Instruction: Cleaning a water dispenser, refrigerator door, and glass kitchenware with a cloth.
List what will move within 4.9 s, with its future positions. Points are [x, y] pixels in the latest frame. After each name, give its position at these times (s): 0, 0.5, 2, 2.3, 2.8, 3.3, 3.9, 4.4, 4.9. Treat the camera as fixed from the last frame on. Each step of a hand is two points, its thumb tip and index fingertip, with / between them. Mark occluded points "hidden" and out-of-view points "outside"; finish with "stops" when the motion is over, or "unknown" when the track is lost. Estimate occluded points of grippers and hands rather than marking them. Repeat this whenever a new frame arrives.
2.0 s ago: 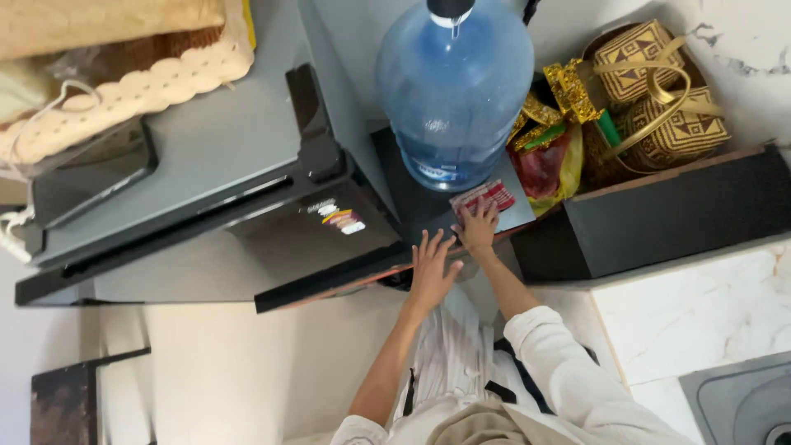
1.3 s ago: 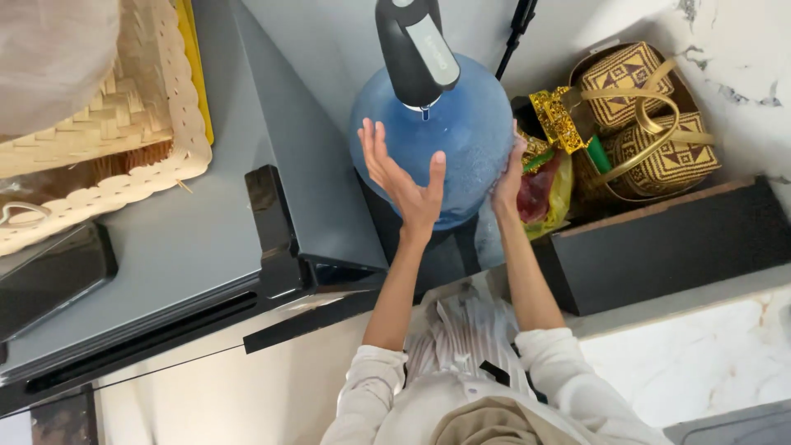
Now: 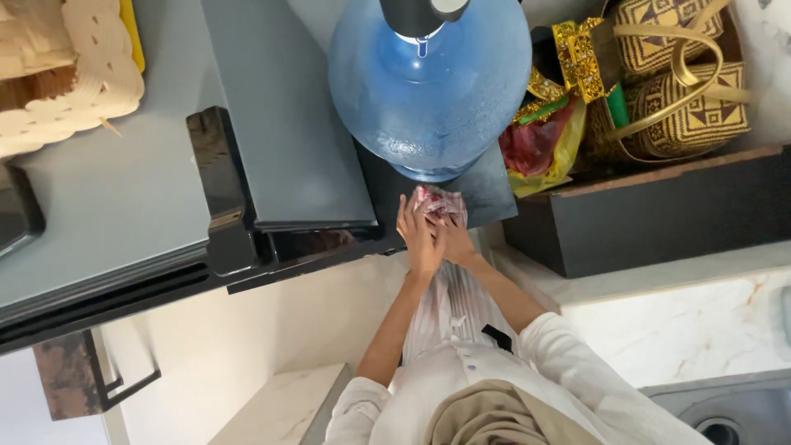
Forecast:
red and white checked cloth: [440, 206] [450, 212] [411, 224] [396, 185] [493, 190] [493, 176] [460, 207] [400, 208] [462, 213]
left hand: [440, 221]/[424, 202] [424, 252]/[413, 229] [408, 266]/[394, 246] [402, 270]/[391, 252] [414, 267]/[407, 248] [430, 250]/[423, 232] [418, 257]/[408, 239] [397, 270]/[388, 251] [396, 278]/[389, 259]
right hand: [436, 231]/[436, 212] [442, 222]/[453, 195] [397, 238]/[393, 217] [385, 205]/[380, 182] [470, 198]/[483, 176] [471, 190]/[485, 166] [438, 213]/[453, 191] [388, 223]/[381, 201] [444, 226]/[448, 203]

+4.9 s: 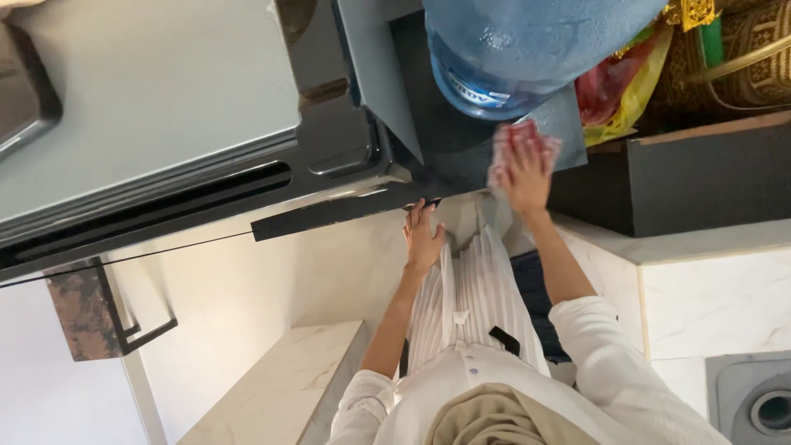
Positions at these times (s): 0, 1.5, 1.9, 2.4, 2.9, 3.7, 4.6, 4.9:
red and white checked cloth: [523, 151] [418, 209] [413, 210] [298, 232] [268, 242] [394, 213] [508, 152] [519, 137]
left hand: [441, 225]/[433, 203] [401, 258]/[385, 241] [350, 281]/[336, 264] [297, 294]/[282, 280] [283, 292]/[269, 278] [332, 275]/[323, 256] [472, 212]/[468, 177] [480, 198]/[471, 161]
right hand: [499, 166]/[507, 140] [409, 225]/[407, 204] [395, 221]/[393, 201] [299, 245]/[283, 230] [266, 255]/[251, 238] [390, 231]/[380, 212] [488, 175]/[489, 144] [502, 151]/[515, 124]

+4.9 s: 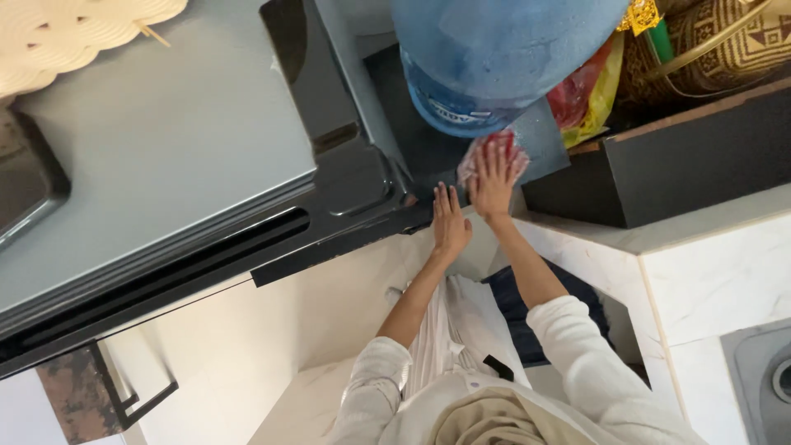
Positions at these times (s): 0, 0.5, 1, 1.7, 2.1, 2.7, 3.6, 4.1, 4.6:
red and white checked cloth: [493, 158] [471, 176] [471, 170] [489, 181] [498, 183] [511, 169] [438, 153] [541, 140] [415, 145]
left hand: [467, 220]/[451, 187] [459, 235]/[439, 204] [445, 259]/[432, 237] [406, 308]/[395, 289] [412, 309]/[400, 290] [455, 270]/[445, 247] [459, 229]/[438, 201] [450, 226]/[429, 199] [445, 233]/[422, 208]
right hand: [480, 173]/[488, 146] [457, 190]/[463, 162] [461, 189]/[457, 165] [471, 194]/[481, 170] [472, 195]/[476, 170] [488, 180]/[497, 155] [425, 173]/[418, 148] [517, 158]/[528, 131] [417, 172]/[400, 148]

